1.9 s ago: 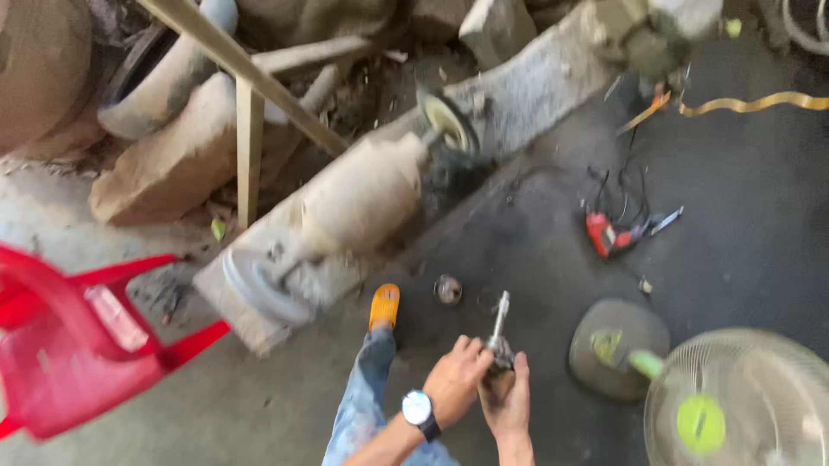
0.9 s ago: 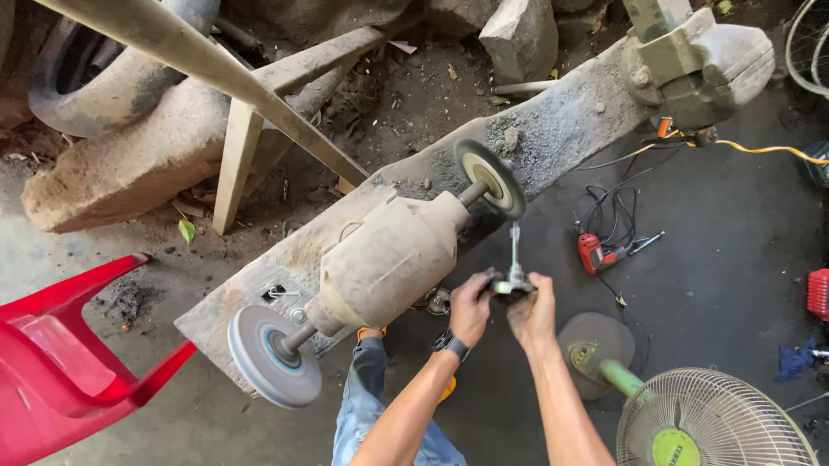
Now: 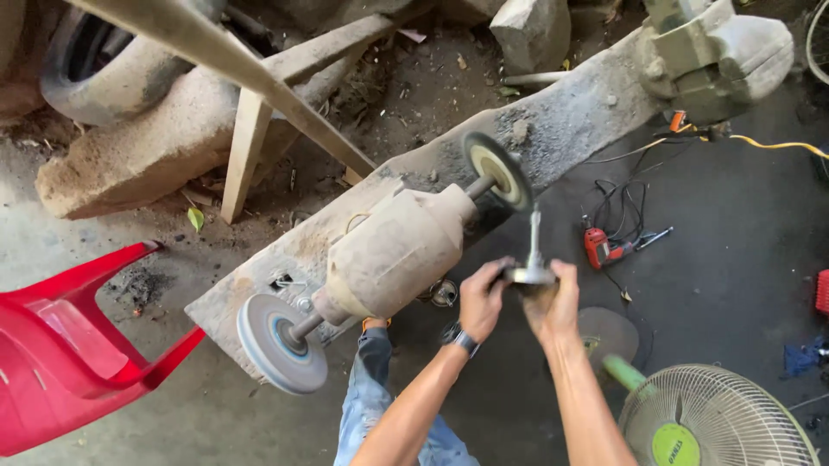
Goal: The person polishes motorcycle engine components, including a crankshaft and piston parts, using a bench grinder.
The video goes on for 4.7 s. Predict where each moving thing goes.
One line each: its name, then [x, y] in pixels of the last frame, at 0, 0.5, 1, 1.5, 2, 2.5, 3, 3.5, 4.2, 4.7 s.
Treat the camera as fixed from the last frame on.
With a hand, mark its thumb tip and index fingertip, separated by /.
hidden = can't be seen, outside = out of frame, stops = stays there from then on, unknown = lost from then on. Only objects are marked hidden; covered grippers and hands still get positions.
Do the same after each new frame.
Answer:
steel crankshaft half with stepped shaft: [532, 271] [537, 217] [536, 286] [535, 226] [541, 303] [540, 237] [539, 288] [537, 268] [545, 226] [537, 297]
left hand: [503, 282]/[510, 264] [514, 232]/[499, 224] [504, 293]/[512, 275] [509, 234]/[510, 235] [519, 316]/[537, 298] [509, 246]/[512, 239] [517, 301]/[521, 277] [501, 269]/[502, 254] [515, 238]/[509, 230] [510, 312]/[521, 291]
right hand: [560, 266]/[541, 264] [559, 203]/[537, 207] [562, 272]/[543, 276] [559, 210]/[542, 213] [569, 296]/[542, 296] [563, 223]/[543, 223] [567, 278]/[542, 277] [562, 258]/[540, 257] [567, 209]/[541, 207] [570, 289]/[533, 285]

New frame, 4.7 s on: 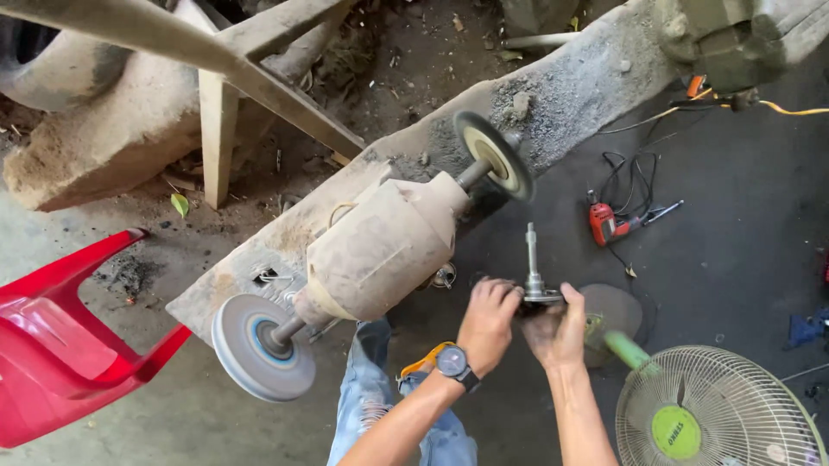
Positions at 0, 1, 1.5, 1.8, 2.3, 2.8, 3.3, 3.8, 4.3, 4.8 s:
steel crankshaft half with stepped shaft: [536, 293] [538, 291] [544, 236] [549, 337] [589, 442] [583, 351] [559, 193] [562, 206] [556, 202] [549, 210]
left hand: [507, 308]/[519, 287] [518, 315]/[536, 292] [513, 245]/[510, 239] [512, 345]/[512, 333] [576, 445]/[587, 426] [562, 373]/[548, 379] [524, 221]/[511, 222] [534, 222]/[516, 231] [521, 231]/[512, 231] [522, 225]/[511, 236]
right hand: [572, 283]/[532, 278] [564, 285]/[544, 283] [572, 222]/[547, 220] [581, 324]/[550, 316] [604, 440]/[588, 402] [585, 370]/[599, 350] [561, 203]/[572, 199] [549, 234]/[557, 204] [561, 212]/[575, 207] [557, 211]/[563, 197]

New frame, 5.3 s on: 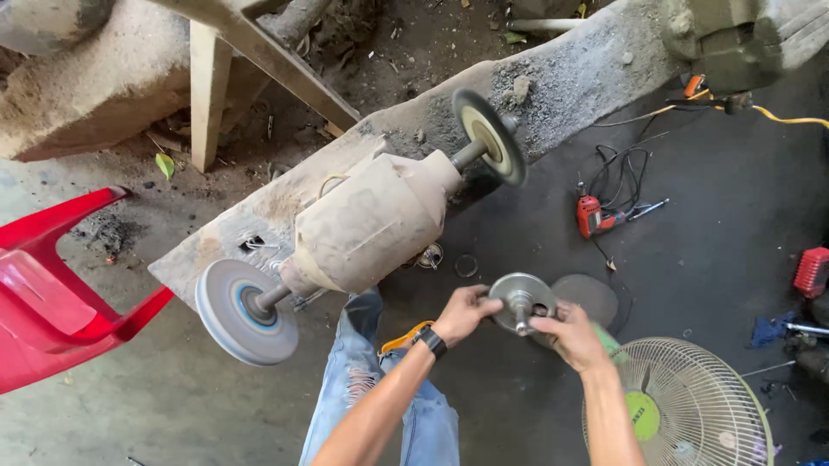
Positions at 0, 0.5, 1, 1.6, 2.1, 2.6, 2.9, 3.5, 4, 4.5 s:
steel crankshaft half with stepped shaft: [522, 303] [520, 204] [526, 214] [536, 217] [517, 232] [488, 210] [556, 325] [553, 196] [550, 200] [526, 257]
left hand: [500, 306]/[503, 297] [500, 201]/[493, 195] [509, 215]/[502, 209] [513, 220]/[509, 219] [499, 233]/[494, 218] [481, 233]/[474, 221] [524, 306]/[547, 292] [513, 209]/[526, 210] [514, 219]/[528, 223] [476, 249]/[497, 250]
right hand: [535, 323]/[527, 306] [521, 202]/[525, 211] [524, 233]/[529, 235] [536, 234]/[536, 237] [511, 250]/[515, 246] [490, 232]/[492, 221] [573, 343]/[560, 307] [524, 210]/[545, 188] [525, 221]/[535, 203] [539, 277]/[531, 252]

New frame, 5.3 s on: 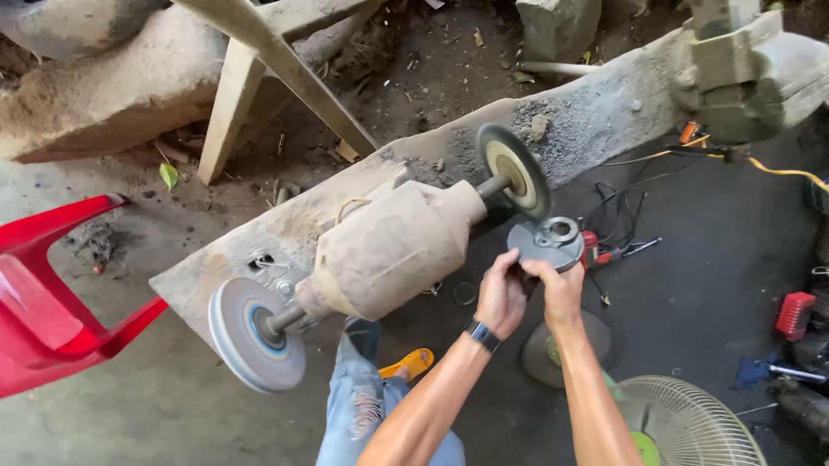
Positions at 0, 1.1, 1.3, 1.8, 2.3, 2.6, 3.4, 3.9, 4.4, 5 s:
steel crankshaft half with stepped shaft: [545, 246] [546, 268] [520, 248] [554, 234] [554, 255] [599, 411] [499, 295] stops
steel crankshaft half with tapered shaft: [430, 290] [430, 290] [430, 290] [430, 290] [430, 290] [430, 290] [441, 292] [451, 314] outside [543, 371]
left hand: [514, 252]/[527, 252] [530, 271]/[524, 246] [526, 283]/[515, 247] [548, 267]/[545, 233] [545, 288]/[540, 244] [522, 423]/[530, 388] [432, 291]/[432, 277] [442, 301]/[438, 297] [496, 446]/[499, 436] [504, 365]/[508, 342]
right hand: [535, 263]/[545, 243] [572, 282]/[550, 260] [527, 258]/[524, 238] [548, 246]/[555, 221] [549, 270]/[556, 240] [578, 415]/[568, 403] [496, 297]/[496, 300] [500, 313]/[501, 309] [511, 457]/[497, 423] [552, 357]/[529, 341]

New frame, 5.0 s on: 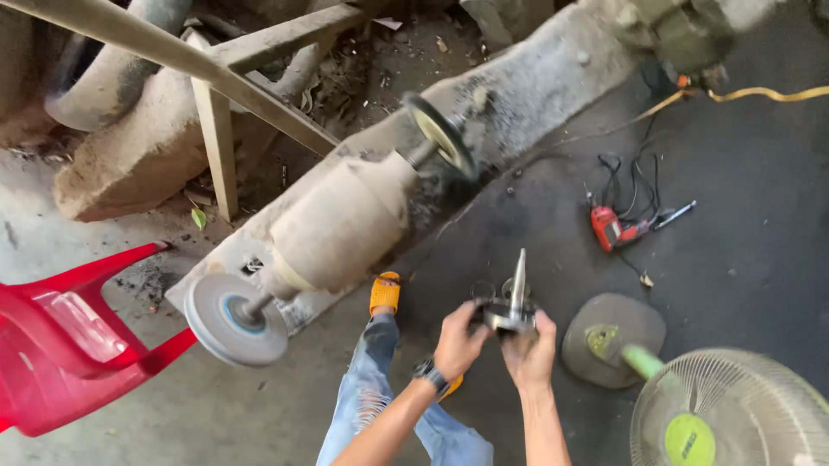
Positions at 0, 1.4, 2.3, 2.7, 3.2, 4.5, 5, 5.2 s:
steel crankshaft half with tapered shaft: [510, 315] [476, 185] [476, 197] [469, 260] [482, 196] [484, 252] [481, 204] [474, 242]
left hand: [488, 328]/[489, 303] [464, 206]/[462, 200] [458, 215]/[453, 205] [458, 287]/[467, 264] [461, 207]/[460, 202] [464, 276]/[473, 245] [458, 219]/[460, 204] [453, 256]/[453, 237]
right hand: [541, 312]/[514, 300] [506, 174]/[483, 175] [506, 182]/[486, 188] [526, 258]/[488, 254] [506, 177]/[494, 179] [532, 252]/[505, 252] [518, 189]/[492, 192] [524, 238]/[498, 241]

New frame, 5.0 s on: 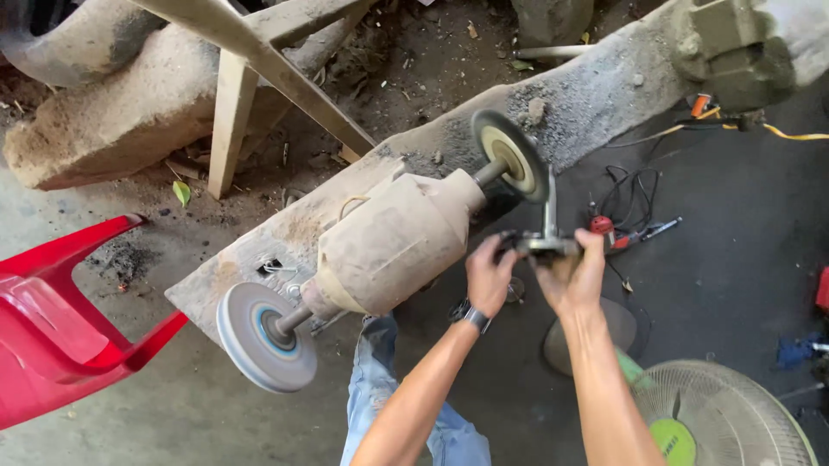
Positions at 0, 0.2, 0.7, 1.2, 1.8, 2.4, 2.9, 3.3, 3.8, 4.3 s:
steel crankshaft half with tapered shaft: [548, 243] [543, 285] [541, 222] [550, 300] [549, 273] [572, 328] [561, 209] [560, 203] [567, 200] [564, 206]
left hand: [511, 248]/[513, 233] [509, 291]/[514, 272] [510, 226]/[493, 220] [521, 317]/[534, 305] [519, 284]/[513, 281] [563, 352]/[551, 348] [526, 231]/[523, 226] [528, 231]/[520, 222] [542, 219]/[521, 216] [541, 233]/[517, 230]
right hand: [581, 228]/[549, 225] [579, 277]/[551, 276] [572, 204]/[549, 208] [579, 292]/[544, 293] [572, 256]/[549, 258] [569, 374]/[573, 341] [563, 219]/[574, 223] [566, 216]/[572, 210] [559, 232]/[567, 217] [564, 230]/[572, 218]

